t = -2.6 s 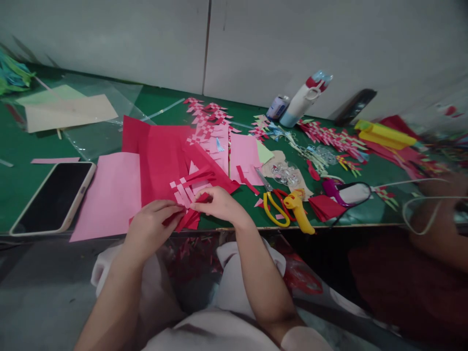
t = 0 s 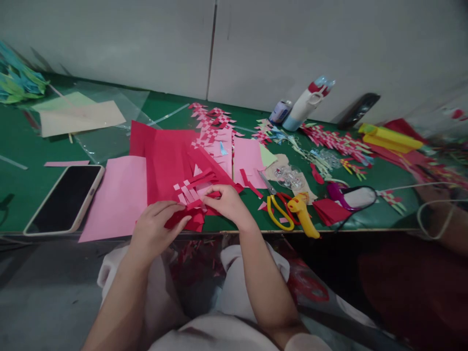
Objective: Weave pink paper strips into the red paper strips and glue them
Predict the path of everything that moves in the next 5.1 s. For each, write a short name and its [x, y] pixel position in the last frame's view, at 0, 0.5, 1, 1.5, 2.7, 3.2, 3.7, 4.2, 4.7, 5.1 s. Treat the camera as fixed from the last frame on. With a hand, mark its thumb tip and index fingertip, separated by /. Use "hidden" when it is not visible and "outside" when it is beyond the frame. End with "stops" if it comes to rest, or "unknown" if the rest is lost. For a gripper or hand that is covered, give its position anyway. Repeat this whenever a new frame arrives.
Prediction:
left hand: [186, 217]/[185, 208] [187, 218]/[193, 212] [183, 216]/[190, 214] [186, 215]/[191, 203] [188, 224]/[188, 220] [187, 221]/[189, 219] [179, 222]/[182, 218] [183, 225]/[189, 221] [187, 223]/[192, 217] [188, 222]/[193, 213]

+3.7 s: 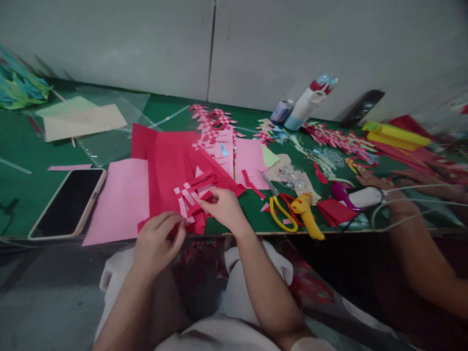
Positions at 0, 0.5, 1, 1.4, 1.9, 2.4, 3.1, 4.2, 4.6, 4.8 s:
left hand: [181, 225]/[184, 221] [184, 228]/[191, 224] [189, 226]/[194, 219] [190, 225]/[195, 216] [182, 227]/[187, 223] [183, 227]/[189, 223] [187, 225]/[192, 215] [191, 215]/[187, 208] stops
right hand: [199, 200]/[205, 206] [198, 200]/[202, 205] [197, 201]/[201, 204] [198, 201]/[198, 203] [197, 200]/[202, 205] [197, 200]/[201, 204] [195, 200]/[198, 201] [194, 203]/[194, 203] [201, 195]/[201, 191] [204, 195]/[202, 193]

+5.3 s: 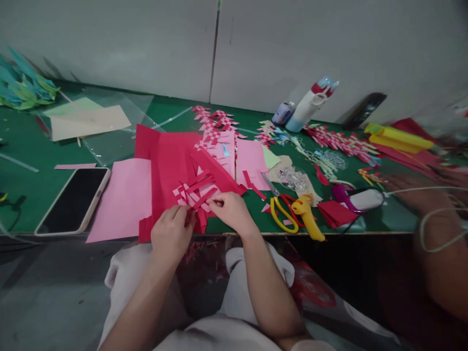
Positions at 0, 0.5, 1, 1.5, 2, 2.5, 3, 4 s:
right hand: [210, 203]/[209, 210] [202, 204]/[191, 198] [206, 204]/[202, 202] [207, 204]/[198, 199] [199, 211]/[195, 201] [196, 206]/[191, 205] [199, 199]/[196, 200] [201, 192]/[204, 191]

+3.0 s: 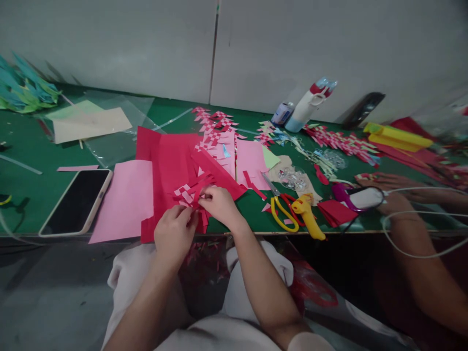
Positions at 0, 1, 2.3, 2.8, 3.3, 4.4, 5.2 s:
left hand: [195, 212]/[192, 210] [195, 214]/[194, 210] [193, 233]/[194, 221] [196, 233]/[198, 222] [194, 233]/[198, 224] [195, 220]/[197, 210] [199, 219]/[197, 204]
right hand: [200, 199]/[197, 201] [202, 192]/[205, 191] [208, 196]/[207, 199] [205, 192]/[206, 195] [203, 192]/[205, 193] [204, 193]/[206, 196] [200, 193]/[200, 194]

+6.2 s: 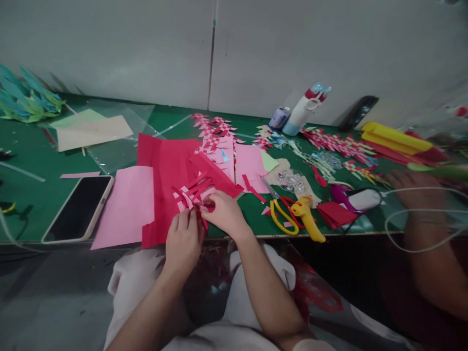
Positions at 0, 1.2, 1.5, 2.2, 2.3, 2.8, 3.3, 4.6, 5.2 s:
left hand: [199, 222]/[197, 208] [199, 223]/[197, 209] [199, 223]/[198, 207] [200, 222]/[196, 208] [201, 220]/[197, 206] [205, 216]/[201, 202] [200, 221]/[197, 210] [202, 224]/[199, 217] [198, 230]/[199, 222]
right hand: [203, 208]/[204, 203] [200, 207]/[203, 203] [204, 202]/[203, 202] [210, 192]/[204, 189] [209, 192]/[203, 188] [204, 193]/[198, 192] [200, 204]/[201, 204] [175, 204]/[183, 194] [196, 195]/[194, 194]

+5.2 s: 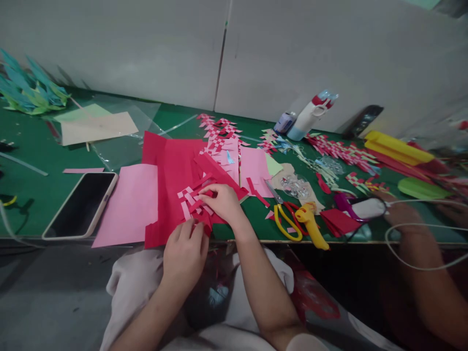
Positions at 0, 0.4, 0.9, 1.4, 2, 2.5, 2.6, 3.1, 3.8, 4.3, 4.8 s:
left hand: [202, 232]/[203, 224] [203, 223]/[202, 207] [201, 222]/[198, 206] [200, 222]/[198, 206] [208, 221]/[201, 205] [204, 222]/[201, 208] [199, 225]/[200, 211] [192, 233]/[195, 221] [199, 235]/[202, 223] [178, 218]/[182, 212] [212, 229]/[214, 214]
right hand: [201, 196]/[199, 195] [201, 196]/[200, 193] [202, 209]/[208, 202] [210, 202]/[208, 206] [204, 193]/[201, 192] [201, 200]/[199, 198] [202, 203]/[199, 202] [202, 212]/[204, 209] [209, 211]/[205, 209] [207, 208]/[206, 208] [206, 191]/[211, 195]

